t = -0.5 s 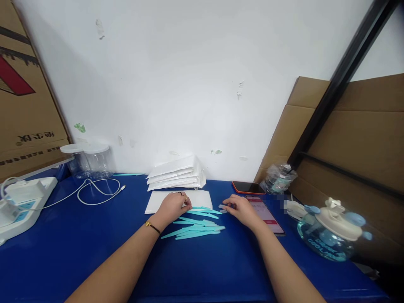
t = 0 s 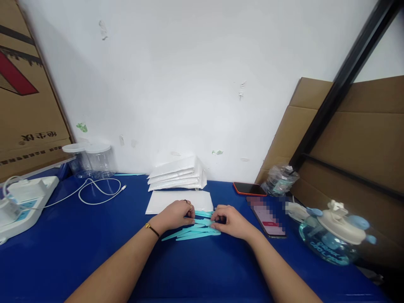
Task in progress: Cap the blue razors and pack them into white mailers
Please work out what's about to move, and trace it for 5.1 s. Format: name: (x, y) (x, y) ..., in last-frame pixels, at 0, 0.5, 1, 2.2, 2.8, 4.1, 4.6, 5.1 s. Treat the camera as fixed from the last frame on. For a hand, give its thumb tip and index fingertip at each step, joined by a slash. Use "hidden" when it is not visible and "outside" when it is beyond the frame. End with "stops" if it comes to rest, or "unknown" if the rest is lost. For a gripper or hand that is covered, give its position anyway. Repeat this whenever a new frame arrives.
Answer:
left hand: (194, 222)/(193, 220) (189, 210)/(187, 211) (193, 222)/(191, 219) (192, 231)/(190, 228) (197, 215)/(196, 217) (194, 218)/(193, 218) (199, 225)/(196, 222) (193, 218)/(191, 217)
right hand: (212, 226)/(212, 224) (227, 209)/(227, 209) (210, 223)/(211, 221) (205, 226)/(206, 226) (213, 214)/(212, 214) (218, 218)/(220, 219) (226, 240)/(225, 233) (227, 213)/(228, 214)

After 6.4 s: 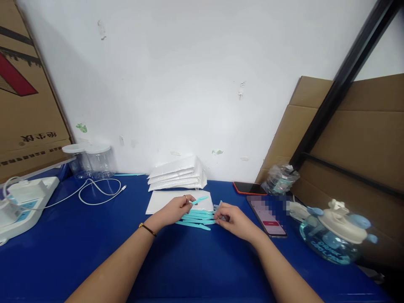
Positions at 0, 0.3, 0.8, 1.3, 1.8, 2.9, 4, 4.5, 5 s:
blue razor: (191, 205) (191, 200) (195, 207) (196, 212) (200, 213) (206, 244) stops
blue razor: hidden hidden hidden hidden hidden hidden (198, 211) (201, 229) (205, 234)
left hand: (195, 203)/(195, 207) (196, 200)/(196, 205) (199, 205)/(197, 213) (198, 213)/(199, 214) (200, 213)/(202, 215) (191, 225)/(194, 223) (191, 213)/(190, 217) (194, 228)/(194, 230) (188, 223)/(191, 223)
right hand: (217, 221)/(215, 222) (231, 214)/(228, 215) (230, 222)/(228, 224) (224, 208)/(220, 206) (219, 213)/(218, 211) (229, 214)/(230, 215) (229, 215)/(229, 217) (224, 233)/(224, 231) (223, 214)/(219, 214)

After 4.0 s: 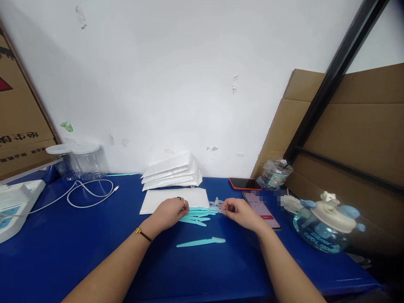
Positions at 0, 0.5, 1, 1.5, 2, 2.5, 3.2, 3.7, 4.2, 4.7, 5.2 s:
blue razor: (193, 209) (196, 227) (200, 232) stops
left hand: (186, 211)/(185, 215) (189, 226)/(189, 229) (183, 221)/(186, 222) (185, 219)/(187, 219) (188, 221)/(189, 221) (192, 224)/(193, 220) (187, 214)/(185, 217) (187, 211)/(188, 214) (191, 214)/(191, 217) (188, 217)/(189, 213) (187, 213)/(185, 217)
right hand: (225, 212)/(224, 214) (219, 230)/(219, 228) (218, 211)/(215, 211) (216, 217)/(218, 219) (212, 220)/(213, 222) (220, 216)/(218, 218) (228, 215)/(226, 213) (224, 214)/(223, 214) (215, 217)/(215, 217) (225, 202)/(215, 198) (220, 200)/(216, 199)

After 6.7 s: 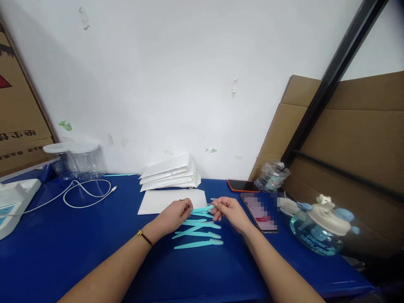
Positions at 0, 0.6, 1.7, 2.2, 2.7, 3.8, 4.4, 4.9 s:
left hand: (192, 209)/(191, 213) (191, 222)/(190, 222) (186, 211)/(186, 216) (191, 217)/(193, 217) (185, 213)/(185, 213) (191, 217)/(193, 216) (188, 214)/(186, 218) (185, 209)/(184, 211)
right hand: (214, 202)/(212, 208) (227, 203)/(225, 204) (214, 213)/(214, 214) (219, 210)/(219, 213) (217, 209)/(216, 212) (216, 206)/(215, 210) (218, 204)/(220, 206) (218, 205)/(218, 207)

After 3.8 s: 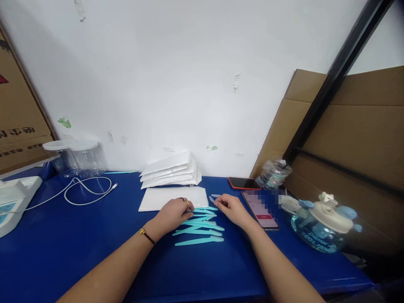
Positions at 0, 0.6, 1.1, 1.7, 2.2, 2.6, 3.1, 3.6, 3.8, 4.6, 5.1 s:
bunch of blue razors: (199, 226) (199, 226) (199, 226) (199, 226) (199, 226) (199, 226) (199, 226) (199, 226) (199, 226) (205, 221) (209, 230)
clear plastic razor cap: (215, 195) (215, 195) (215, 195) (215, 195) (218, 201) (223, 198) (219, 198) (215, 205) (213, 214) hidden hidden
left hand: (191, 214)/(193, 213) (188, 212)/(186, 215) (185, 207)/(184, 209) (188, 211)/(187, 217) (191, 209)/(194, 202) (193, 209)/(193, 207) (188, 205)/(185, 206) (191, 211)/(189, 211) (197, 220)/(195, 209) (198, 227)/(200, 217) (204, 232)/(205, 224)
right hand: (216, 203)/(215, 208) (218, 201)/(220, 204) (219, 203)/(218, 205) (225, 199)/(221, 197) (222, 203)/(220, 204) (225, 201)/(221, 196) (223, 195)/(223, 196) (215, 205)/(215, 206) (215, 211)/(216, 212) (210, 227)/(206, 221) (213, 238)/(209, 228)

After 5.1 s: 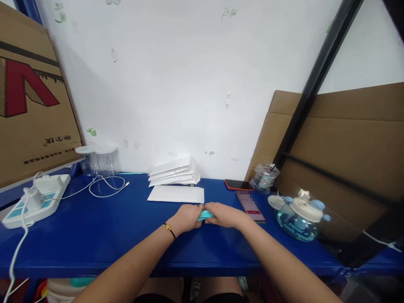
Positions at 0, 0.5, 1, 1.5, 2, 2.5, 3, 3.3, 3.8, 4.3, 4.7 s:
white padded mailer: (177, 194) (177, 194) (177, 194) (177, 194) (176, 194) (193, 188) (199, 200) (199, 198) (196, 193) (186, 215) (232, 177)
bunch of blue razors: (204, 215) (206, 200) (199, 201) (213, 208) (232, 207) (253, 163) (212, 168) hidden hidden hidden hidden
left hand: (200, 219)/(201, 213) (201, 208)/(203, 204) (207, 206)/(207, 200) (215, 233)/(215, 219) (191, 208)/(191, 185) (202, 184)/(207, 176) (198, 184)/(213, 188) (195, 184)/(211, 189) (195, 190)/(198, 183) (200, 200)/(211, 200) (200, 194)/(202, 196)
right hand: (207, 222)/(204, 215) (222, 182)/(218, 179) (192, 189)/(189, 188) (205, 203)/(203, 206) (223, 196)/(222, 196) (251, 149)/(245, 158) (205, 161)/(204, 164) (198, 168)/(201, 167) (205, 170)/(202, 164) (213, 181)/(209, 184) (243, 166)/(242, 167)

